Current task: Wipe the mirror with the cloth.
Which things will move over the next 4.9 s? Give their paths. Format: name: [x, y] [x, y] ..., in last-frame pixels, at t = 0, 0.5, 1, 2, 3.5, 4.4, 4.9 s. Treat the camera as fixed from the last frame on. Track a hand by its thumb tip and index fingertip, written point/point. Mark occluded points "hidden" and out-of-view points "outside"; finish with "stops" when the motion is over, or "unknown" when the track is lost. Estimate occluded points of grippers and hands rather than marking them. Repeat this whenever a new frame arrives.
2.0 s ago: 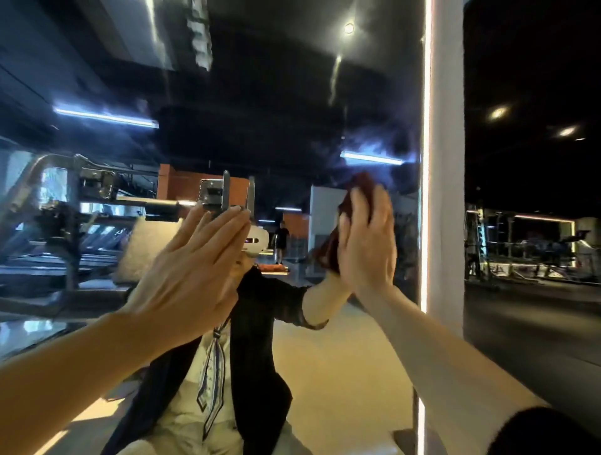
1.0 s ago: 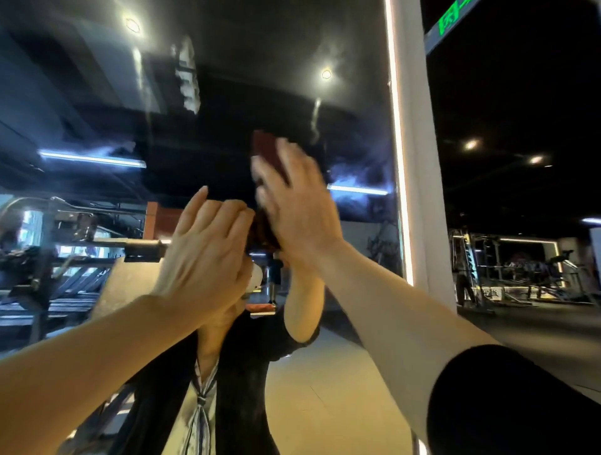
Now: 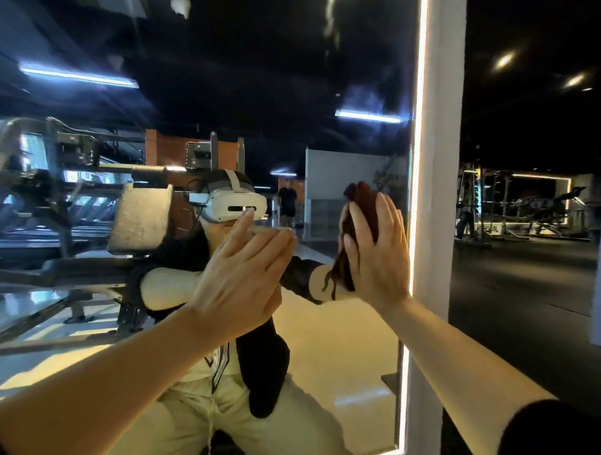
dark red cloth: [357, 225] [337, 196] [351, 318] outside outside outside outside
left hand: [275, 278]/[279, 241] [264, 283]/[271, 250] [309, 351]/[320, 313] [353, 12]/outside outside outside outside
right hand: [348, 227]/[357, 202] [329, 208]/[333, 179] [343, 320]/[353, 294] outside [314, 4]/outside outside outside

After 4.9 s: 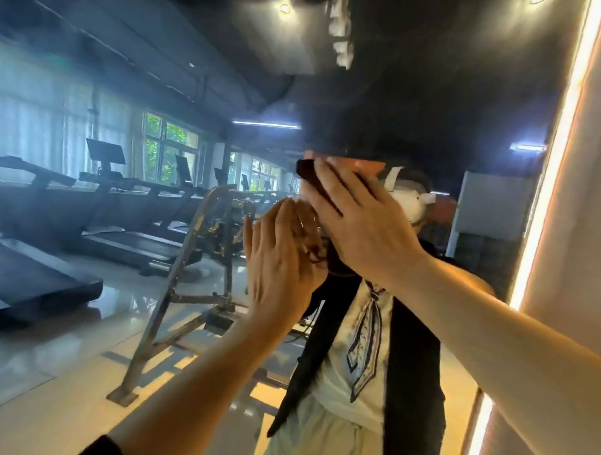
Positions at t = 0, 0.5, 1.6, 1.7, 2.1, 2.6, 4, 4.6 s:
dark red cloth: [316, 183] [403, 118] [503, 113] [476, 191] [501, 148] [493, 25] [117, 45] [218, 75]
left hand: [314, 224]/[293, 204] [347, 174]/[334, 141] [423, 184]/[415, 138] [434, 205]/[414, 172] [386, 207]/[395, 175] [351, 128]/[364, 84] [97, 126]/[102, 103] [197, 130]/[206, 121]
right hand: [329, 213]/[315, 174] [399, 134]/[405, 91] [482, 135]/[508, 91] [447, 216]/[475, 174] [479, 169]/[509, 122] [467, 46]/outside [107, 51]/[109, 16] [217, 93]/[218, 58]

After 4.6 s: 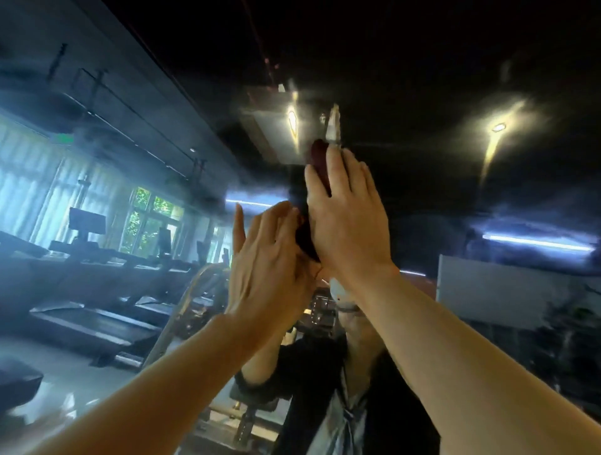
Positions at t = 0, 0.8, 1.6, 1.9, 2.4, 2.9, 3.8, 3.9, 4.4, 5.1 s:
dark red cloth: [316, 183] [265, 256] [561, 122] outside outside outside outside outside outside outside
left hand: [300, 242]/[299, 228] [236, 305]/[231, 270] [505, 210]/[519, 177] [575, 211]/[587, 184] outside outside outside outside outside outside
right hand: [314, 200]/[318, 167] [270, 278]/[265, 240] [549, 136]/[554, 107] outside outside outside outside outside outside outside

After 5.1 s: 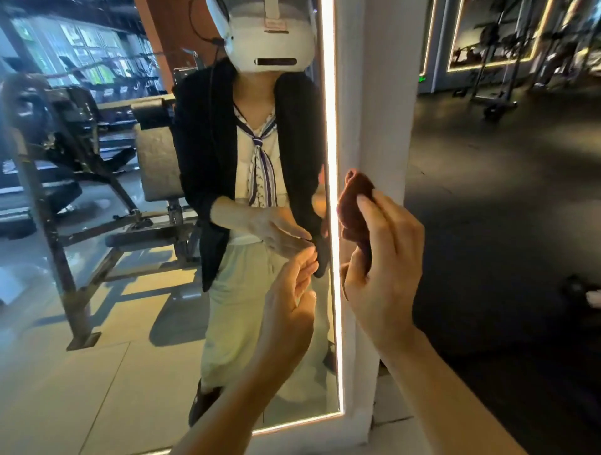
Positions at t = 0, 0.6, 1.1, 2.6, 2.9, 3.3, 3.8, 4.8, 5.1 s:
dark red cloth: [355, 214] [361, 291] [371, 310] [359, 327] [364, 384] [364, 389] [346, 379] [360, 411] [363, 416]
left hand: [310, 286]/[316, 246] [331, 316]/[339, 275] [340, 328]/[337, 278] [330, 365]/[327, 324] [326, 390]/[327, 349] [328, 400]/[335, 365] [325, 409]/[333, 384] [334, 426]/[336, 404] [332, 431]/[336, 410]
right hand: [356, 233]/[363, 203] [360, 295]/[369, 276] [367, 314]/[377, 292] [354, 334]/[372, 312] [359, 386]/[374, 367] [361, 387]/[374, 373] [342, 388]/[351, 377] [359, 415]/[363, 401] [358, 420]/[367, 405]

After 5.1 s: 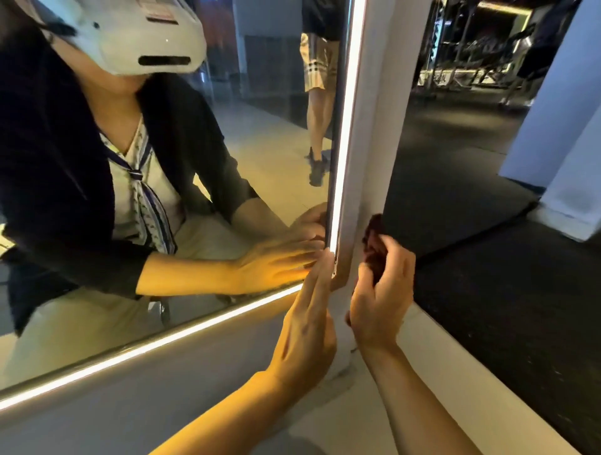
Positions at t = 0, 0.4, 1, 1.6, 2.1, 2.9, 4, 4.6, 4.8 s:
dark red cloth: [374, 251] [341, 250] [309, 347] [310, 309] [247, 380] [207, 332] [99, 427] [34, 392] outside
left hand: [317, 303]/[326, 249] [278, 349]/[303, 292] [243, 378]/[261, 319] [198, 405]/[211, 336] [175, 423]/[191, 353] [62, 425]/[88, 354] outside outside outside
right hand: [367, 259]/[377, 233] [331, 274]/[340, 247] [327, 308]/[335, 292] [300, 311]/[315, 284] [263, 343]/[251, 325] [198, 343]/[244, 306] [133, 400]/[151, 372] [10, 407]/[47, 376] outside

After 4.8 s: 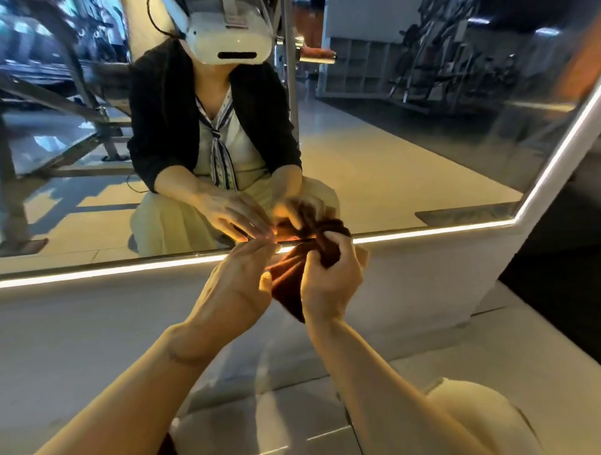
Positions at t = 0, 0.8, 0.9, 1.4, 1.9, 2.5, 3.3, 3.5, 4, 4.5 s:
dark red cloth: [300, 267] [283, 284] [293, 275] [280, 264] [266, 261] [158, 315] [201, 252] [90, 317] [64, 322] [15, 315]
left hand: [264, 274]/[277, 242] [252, 288]/[277, 256] [231, 291]/[259, 256] [170, 291]/[204, 249] [127, 302]/[159, 263] [80, 308]/[121, 256] [49, 306]/[74, 271] [46, 312]/[71, 279] [7, 317]/[33, 282] outside
right hand: [316, 253]/[325, 234] [291, 283]/[291, 262] [318, 275]/[329, 253] [294, 263]/[318, 239] [261, 272]/[286, 251] [170, 310]/[171, 278] [196, 275]/[212, 246] [113, 298]/[114, 264] [98, 303]/[108, 274] [32, 299]/[61, 278]

